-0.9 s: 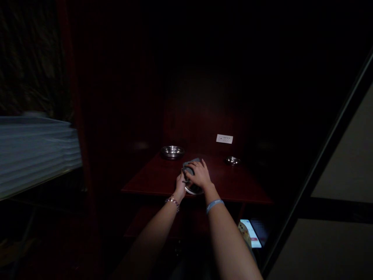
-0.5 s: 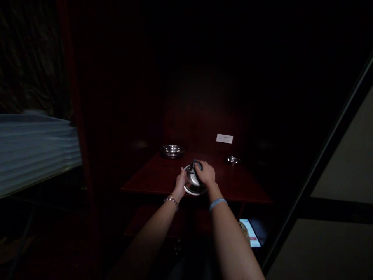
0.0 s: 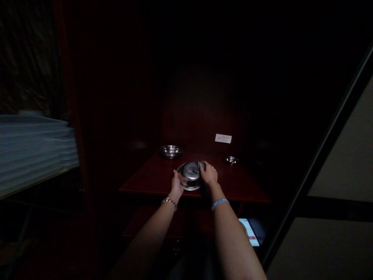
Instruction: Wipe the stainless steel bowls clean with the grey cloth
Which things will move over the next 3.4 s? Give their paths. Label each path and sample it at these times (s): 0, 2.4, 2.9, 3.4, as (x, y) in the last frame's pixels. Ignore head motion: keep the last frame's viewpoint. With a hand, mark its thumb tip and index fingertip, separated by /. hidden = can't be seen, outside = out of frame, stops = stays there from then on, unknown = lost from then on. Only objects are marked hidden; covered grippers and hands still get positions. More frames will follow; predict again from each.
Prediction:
grey cloth: (202, 166) (200, 173) (201, 176) (198, 180)
right hand: (201, 164)/(201, 163) (198, 170)/(201, 171) (200, 172)/(203, 171) (195, 176)/(198, 172)

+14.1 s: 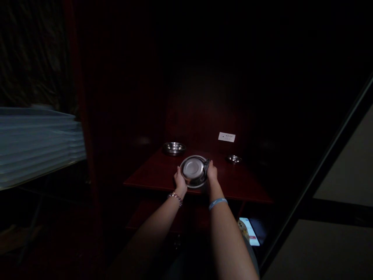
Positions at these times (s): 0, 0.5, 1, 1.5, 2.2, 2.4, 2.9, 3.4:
grey cloth: (206, 166) (209, 167) hidden hidden (212, 160) (201, 162) (194, 162) (182, 167)
left hand: (179, 166)/(184, 168) (181, 167)/(185, 167) (187, 164)/(190, 167) (181, 166)/(185, 167) (179, 167)/(184, 168) (179, 167)/(185, 168) (184, 166)/(189, 168) (183, 171)/(186, 168)

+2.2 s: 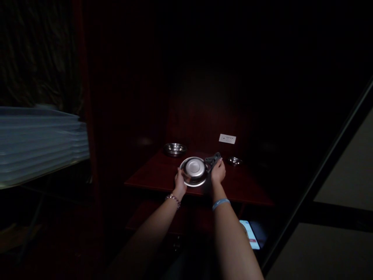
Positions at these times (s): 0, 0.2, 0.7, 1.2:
grey cloth: (213, 162) (202, 164) (194, 163) (182, 168)
right hand: (221, 160)/(218, 160) (207, 160)/(204, 159) (195, 166)/(195, 158) (182, 173)/(180, 168)

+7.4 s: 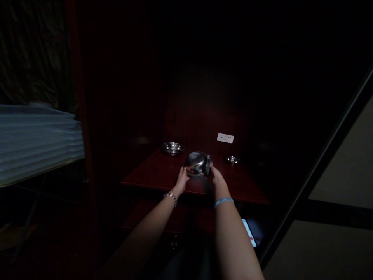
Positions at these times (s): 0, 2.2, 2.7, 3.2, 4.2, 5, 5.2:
stainless steel bowl: (196, 163) (199, 167) (198, 173) (203, 165) (205, 162) stops
grey cloth: (207, 165) (212, 166) (215, 165) (217, 165) (218, 161) stops
left hand: (186, 167)/(188, 167) (188, 168)/(190, 165) (186, 166)/(188, 166) (192, 166)/(196, 168) (200, 174)/(200, 175) stops

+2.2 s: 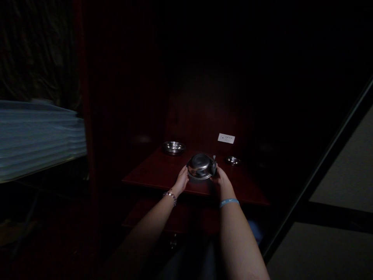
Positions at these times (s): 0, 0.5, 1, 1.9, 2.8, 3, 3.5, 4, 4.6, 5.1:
stainless steel bowl: (200, 166) (198, 173) (204, 165) (206, 162) (205, 161) (204, 160) stops
left hand: (189, 167)/(191, 164) (186, 165)/(189, 166) (193, 166)/(197, 168) (201, 174)/(200, 174) (201, 174)/(200, 175) (201, 174)/(200, 175) (200, 173)/(198, 177) (202, 174)/(199, 176) (201, 173)/(202, 177) (198, 172)/(199, 178)

